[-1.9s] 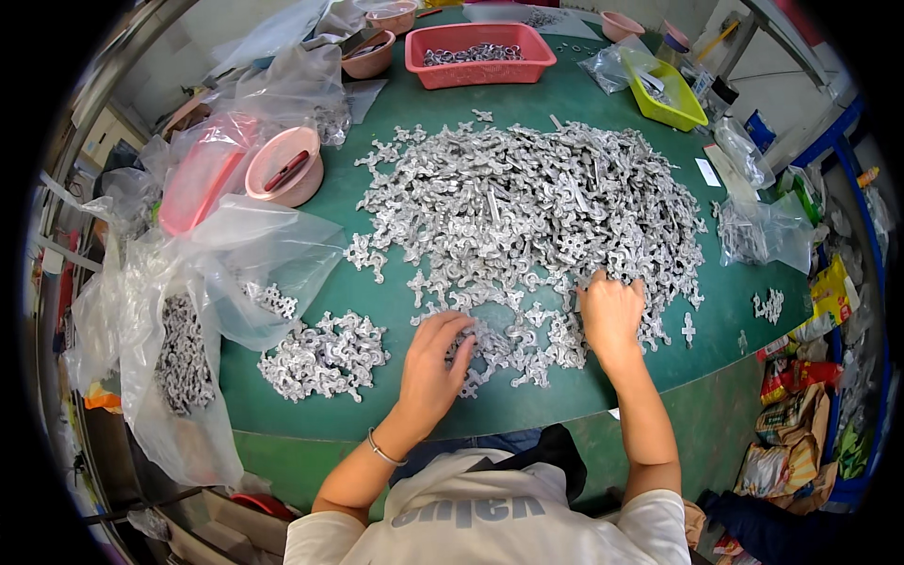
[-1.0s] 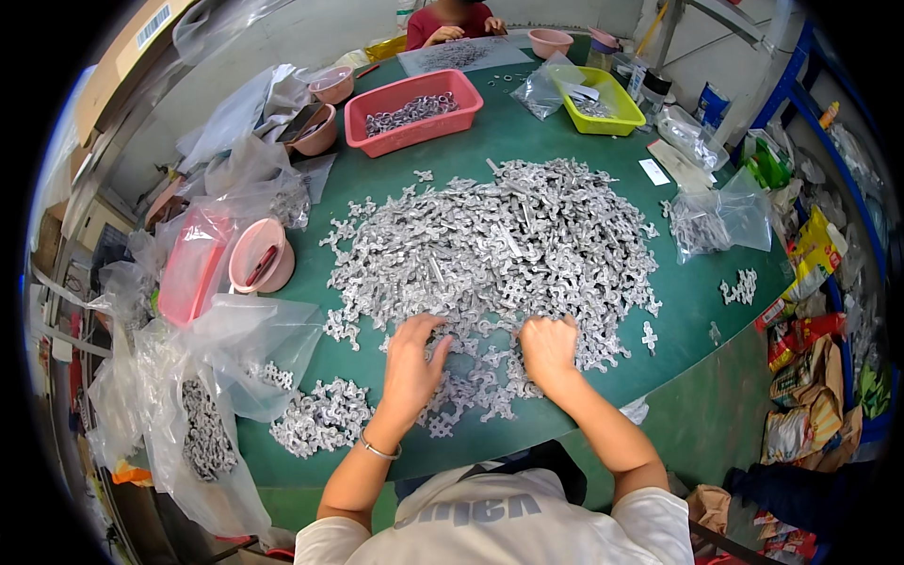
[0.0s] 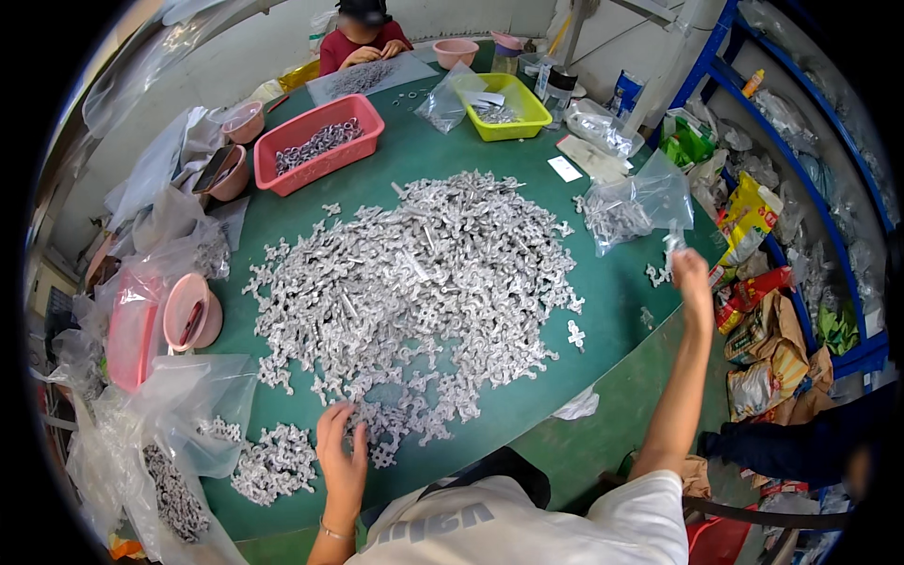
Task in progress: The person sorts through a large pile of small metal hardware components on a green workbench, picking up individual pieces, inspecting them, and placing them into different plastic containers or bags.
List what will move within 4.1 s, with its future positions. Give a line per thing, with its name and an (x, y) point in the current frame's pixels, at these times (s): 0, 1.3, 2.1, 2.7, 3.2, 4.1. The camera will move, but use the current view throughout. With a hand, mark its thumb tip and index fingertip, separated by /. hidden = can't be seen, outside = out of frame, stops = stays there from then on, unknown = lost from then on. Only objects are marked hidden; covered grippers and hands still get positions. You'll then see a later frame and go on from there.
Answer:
cross-shaped silver metal part: hidden hidden (422, 453) (425, 465) (431, 470) (445, 471)
left hand: (365, 428)/(353, 409) (413, 449)/(398, 420) (407, 467)/(405, 448) (407, 476)/(405, 457) (411, 479)/(412, 462) (429, 480)/(435, 456)
right hand: (676, 253)/(676, 264) (494, 363)/(481, 345) (440, 456)/(434, 453) (432, 477)/(433, 454) (440, 491)/(445, 460) (458, 489)/(458, 482)

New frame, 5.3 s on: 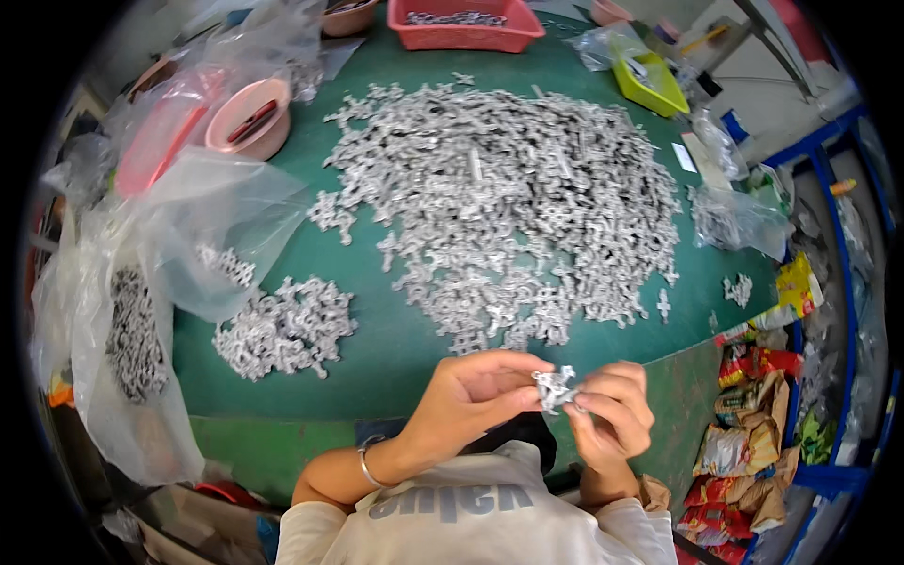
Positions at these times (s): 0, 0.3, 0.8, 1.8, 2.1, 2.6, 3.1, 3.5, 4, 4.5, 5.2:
cross-shaped silver metal part: (555, 388) (701, 307) hidden hidden hidden hidden hidden hidden hidden hidden hidden
cross-shaped silver metal part: hidden hidden hidden (735, 247) (789, 221) (788, 213) (383, 274) (231, 302) hidden hidden hidden
cross-shaped silver metal part: hidden hidden hidden hidden hidden hidden hidden hidden (471, 279) (488, 328) (505, 348)
left hand: (532, 399)/(547, 369) (496, 371)/(502, 343) (465, 362)/(471, 338) (447, 367)/(452, 350) (443, 363)/(449, 347) (451, 362)/(457, 346) (439, 368)/(443, 350) (428, 377)/(431, 358) (445, 379)/(449, 358) (459, 359)/(458, 331) (472, 366)/(476, 343)
right hand: (559, 398)/(576, 391) (695, 314)/(700, 311) (632, 305)/(639, 287) (741, 254)/(739, 248) (785, 229)/(786, 233) (780, 217)/(779, 219) (395, 253)/(386, 252) (261, 309)/(237, 293) (476, 295)/(482, 274) (497, 344)/(502, 316) (520, 354)/(523, 335)

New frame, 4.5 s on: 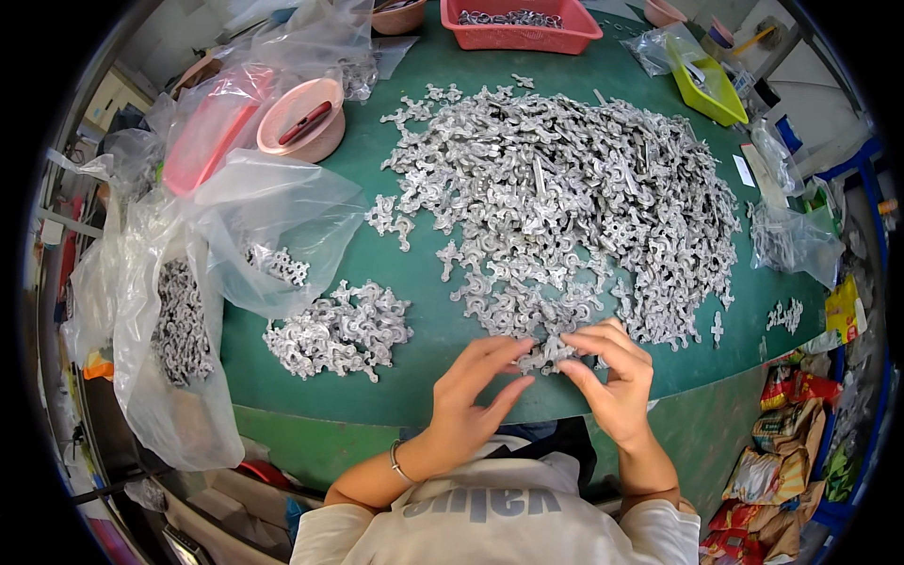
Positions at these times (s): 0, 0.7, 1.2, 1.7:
cross-shaped silver metal part: (554, 349) (569, 372) stops
left hand: (521, 377)/(525, 350) (534, 386)/(542, 365) (541, 391)/(550, 383) (539, 391)/(550, 391)
right hand: (560, 366)/(569, 339) (583, 380)/(589, 363) (593, 371)/(589, 366) (598, 366)/(588, 359)

